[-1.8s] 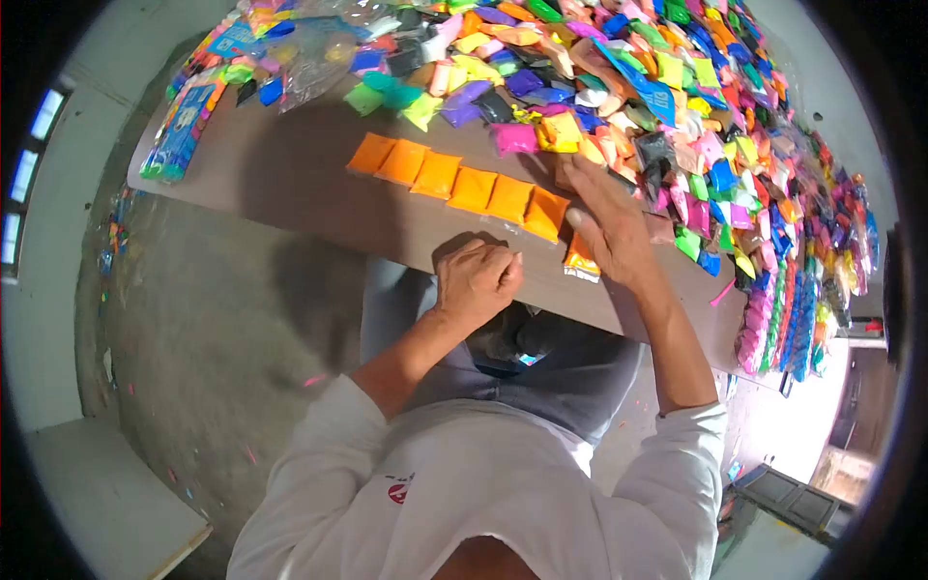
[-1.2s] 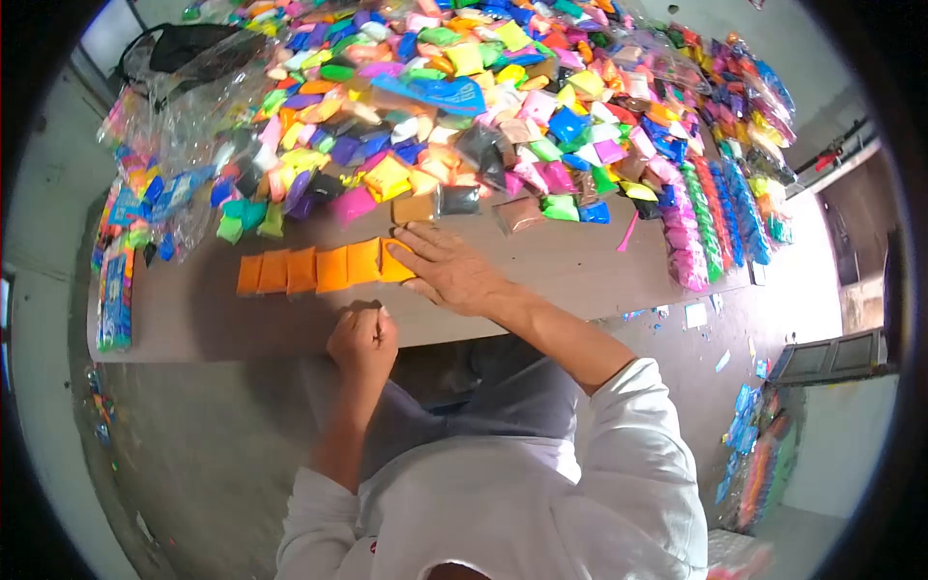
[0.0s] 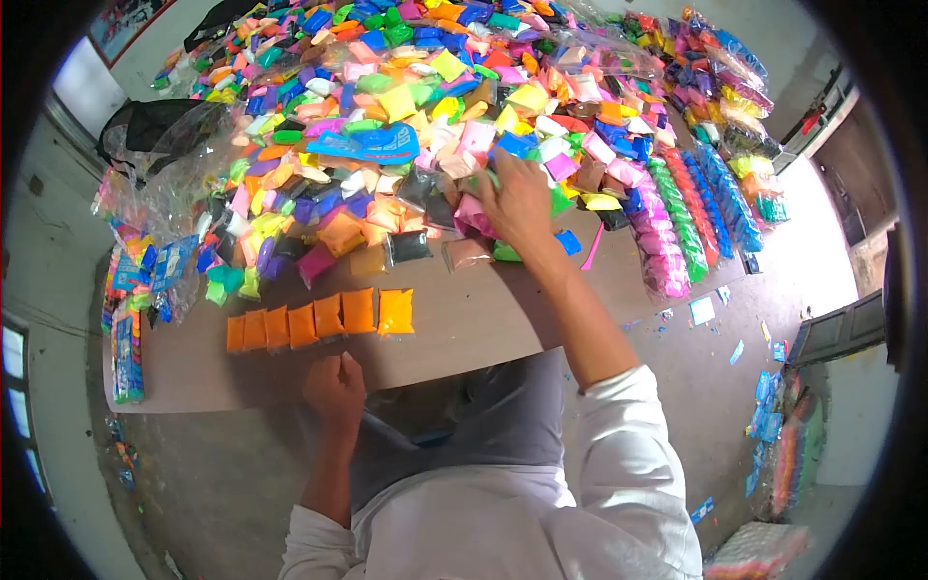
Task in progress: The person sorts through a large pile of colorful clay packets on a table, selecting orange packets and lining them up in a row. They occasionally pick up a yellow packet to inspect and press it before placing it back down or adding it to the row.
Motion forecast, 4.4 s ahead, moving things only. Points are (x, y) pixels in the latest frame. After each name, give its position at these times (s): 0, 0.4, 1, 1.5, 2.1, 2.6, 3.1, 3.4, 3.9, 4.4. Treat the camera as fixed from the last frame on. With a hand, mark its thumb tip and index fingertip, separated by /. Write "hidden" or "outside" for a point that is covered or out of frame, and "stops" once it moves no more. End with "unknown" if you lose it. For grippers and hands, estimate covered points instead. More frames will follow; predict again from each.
orange clay packet: hidden hidden (494, 131) (445, 358) (434, 397) (429, 407) (420, 399) (418, 399) (429, 399) (456, 400)
left hand: (348, 357)/(344, 372) (346, 358)/(345, 370) (339, 358)/(339, 373) (414, 373)/(422, 379) (422, 421)/(425, 420) (413, 428)/(426, 432) (396, 422)/(414, 433) (394, 422)/(413, 433) (420, 432)/(417, 430) (438, 440)/(433, 436)
right hand: (488, 174)/(491, 159) (477, 161)/(473, 147) (483, 149)/(482, 140) (437, 377)/(430, 359) (422, 411)/(412, 397) (424, 410)/(416, 415) (417, 432)/(420, 426) (423, 433)/(418, 435) (434, 421)/(435, 411) (455, 415)/(439, 405)

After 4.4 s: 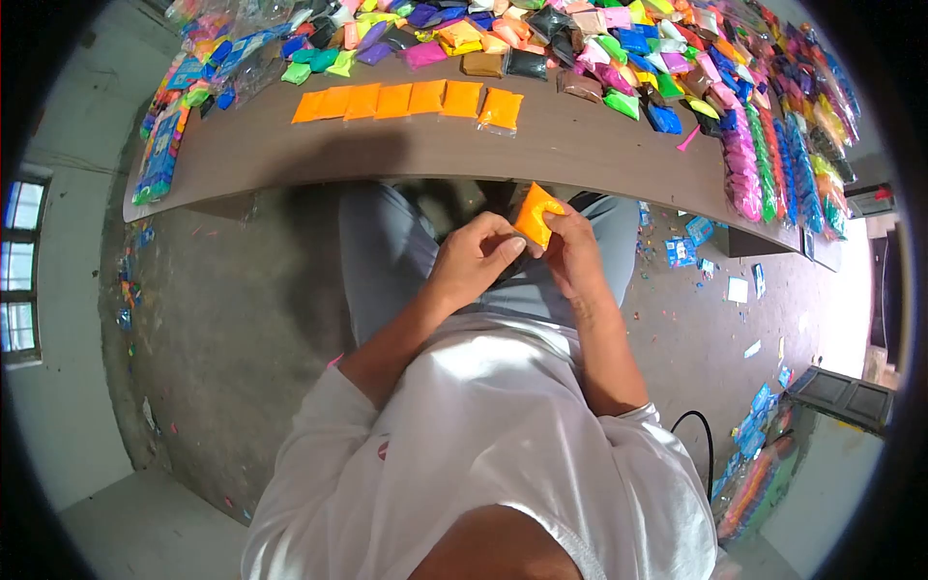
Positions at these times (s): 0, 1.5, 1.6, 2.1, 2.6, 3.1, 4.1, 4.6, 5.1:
orange clay packet: (536, 216) hidden hidden hidden (537, 101) stops
orange clay packet: (729, 40) (729, 40) (729, 40) (729, 40) (729, 40) (727, 51) (528, 190) (528, 209) (514, 220)
left hand: (517, 239)/(510, 236) (422, 113)/(413, 129) (421, 115)/(410, 133) (424, 121)/(412, 138) (422, 122)/(414, 133) (422, 118)/(414, 130) (527, 176)/(531, 180) (523, 211)/(511, 222) (501, 208)/(503, 230)
right hand: (547, 211)/(529, 200) (507, 117)/(514, 86) (506, 111)/(511, 79) (489, 113)/(487, 83) (700, 46)/(715, 36) (714, 46)/(727, 44) (536, 203)/(539, 195) (541, 204)/(528, 202) (511, 231)/(503, 228)

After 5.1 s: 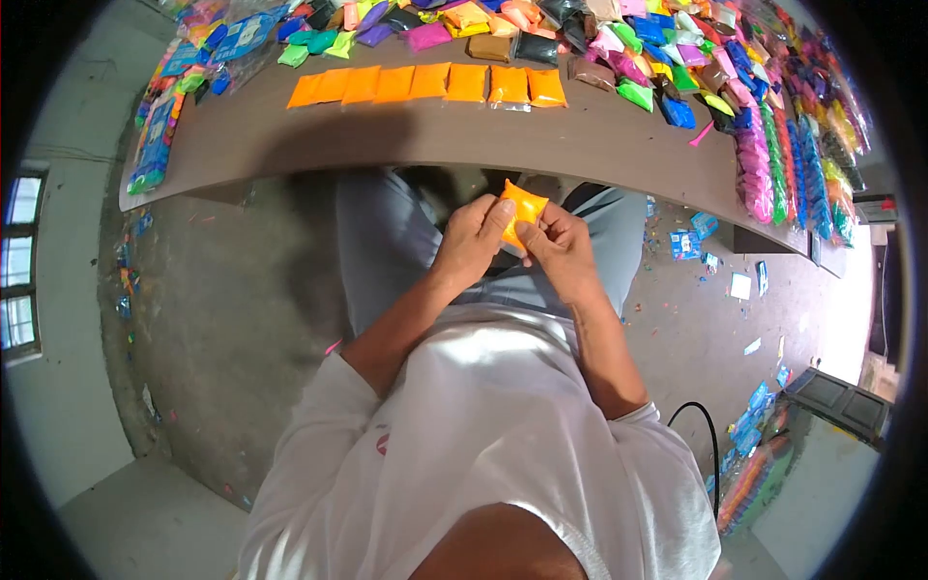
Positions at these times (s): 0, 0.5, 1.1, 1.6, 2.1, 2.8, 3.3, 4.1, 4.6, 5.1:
orange clay packet: (521, 213) (509, 208) (513, 209) (522, 209) (525, 212) (593, 104) (582, 93) stops
left hand: (507, 200)/(508, 223) (500, 194)/(498, 217) (502, 200)/(496, 218) (518, 216)/(513, 230) (521, 226)/(521, 235) (465, 145)/(455, 166) (434, 107)/(429, 116) (452, 119)/(441, 128) stops
right hand: (517, 224)/(508, 220) (522, 226)/(513, 227) (512, 226)/(504, 227) (532, 208)/(518, 209) (530, 210)/(522, 208) (604, 89)/(610, 98) (596, 77)/(605, 72) (596, 119)/(594, 94) (684, 86)/(688, 74) (703, 64)/(712, 62)

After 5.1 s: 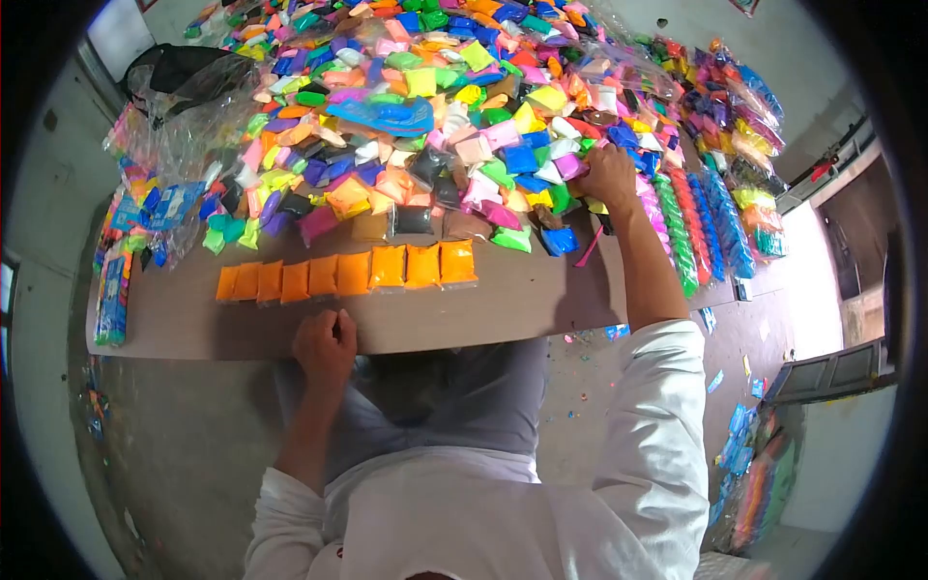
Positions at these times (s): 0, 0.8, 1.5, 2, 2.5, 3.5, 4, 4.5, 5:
orange clay packet: hidden (422, 360) (402, 398) (401, 402) (395, 407) (398, 413) (403, 415) (403, 407) (405, 402)
left hand: (342, 313)/(336, 328) (399, 346)/(428, 363) (397, 398)/(401, 395) (388, 397)/(399, 398) (399, 404)/(406, 402) (398, 405)/(407, 407) (401, 404)/(411, 407) (387, 401)/(401, 410) (393, 403)/(403, 398)
right hand: (583, 168)/(593, 161) (428, 378)/(417, 335) (412, 392)/(406, 377) (410, 398)/(399, 399) (411, 395)/(403, 393) (421, 394)/(413, 394) (408, 406)/(405, 405) (421, 400)/(415, 391) (413, 406)/(415, 396)

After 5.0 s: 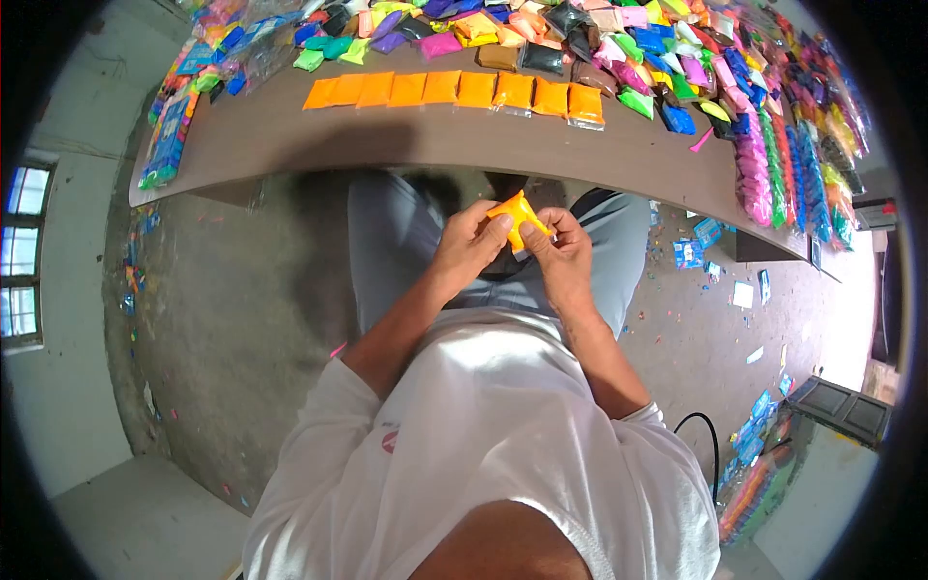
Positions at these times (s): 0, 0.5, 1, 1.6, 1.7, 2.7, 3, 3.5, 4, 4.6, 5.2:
orange clay packet: (518, 220) (514, 242) (504, 253) (514, 258) (519, 262) (515, 258) (519, 243) (615, 165) (619, 120) stops
left hand: (507, 215)/(513, 219) (510, 227)/(508, 236) (506, 236)/(503, 248) (515, 260)/(511, 272) (518, 263)/(514, 275) (511, 249)/(511, 274) (501, 248)/(504, 273) (515, 217)/(502, 244) (422, 105)/(419, 130) (444, 123)/(434, 138) (446, 119)/(434, 130)
right hand: (528, 224)/(529, 217) (524, 217)/(519, 219) (515, 228)/(510, 241) (517, 226)/(507, 245) (521, 230)/(514, 246) (522, 226)/(508, 225) (522, 229)/(505, 245) (613, 167)/(609, 157) (627, 116)/(633, 117) (587, 99)/(591, 83) (510, 87)/(508, 68)

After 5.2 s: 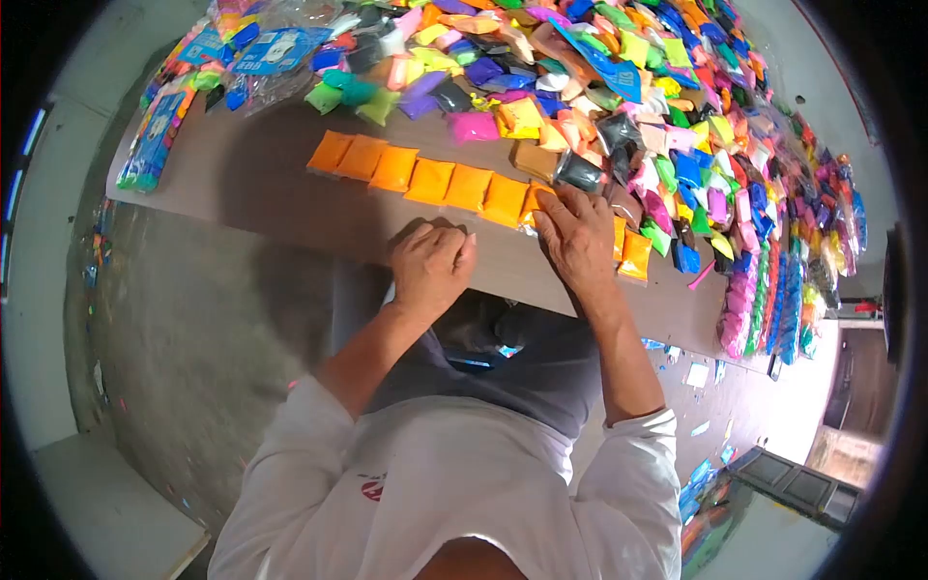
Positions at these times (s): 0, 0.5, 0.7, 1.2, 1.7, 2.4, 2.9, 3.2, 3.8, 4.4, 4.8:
orange clay packet: hidden hidden hidden hidden hidden hidden hidden (565, 155) (531, 331) (568, 341) (661, 276)
left hand: (470, 238)/(456, 249) (469, 244)/(454, 252) (468, 245)/(453, 253) (470, 251)/(460, 244) (468, 254)/(461, 245) (468, 245)/(458, 253) (470, 246)/(458, 253) (477, 244)/(461, 259) (539, 337)/(531, 334) (540, 348)/(528, 358) (488, 295)/(482, 314)
right hand: (545, 215)/(549, 193) (482, 197)/(486, 167) (464, 205)/(467, 174) (391, 192)/(390, 153) (356, 185)/(346, 143) (605, 110)/(603, 88) (590, 60)/(597, 63) (586, 158)/(576, 146) (555, 315)/(536, 312) (568, 350)/(569, 333) (666, 294)/(678, 275)

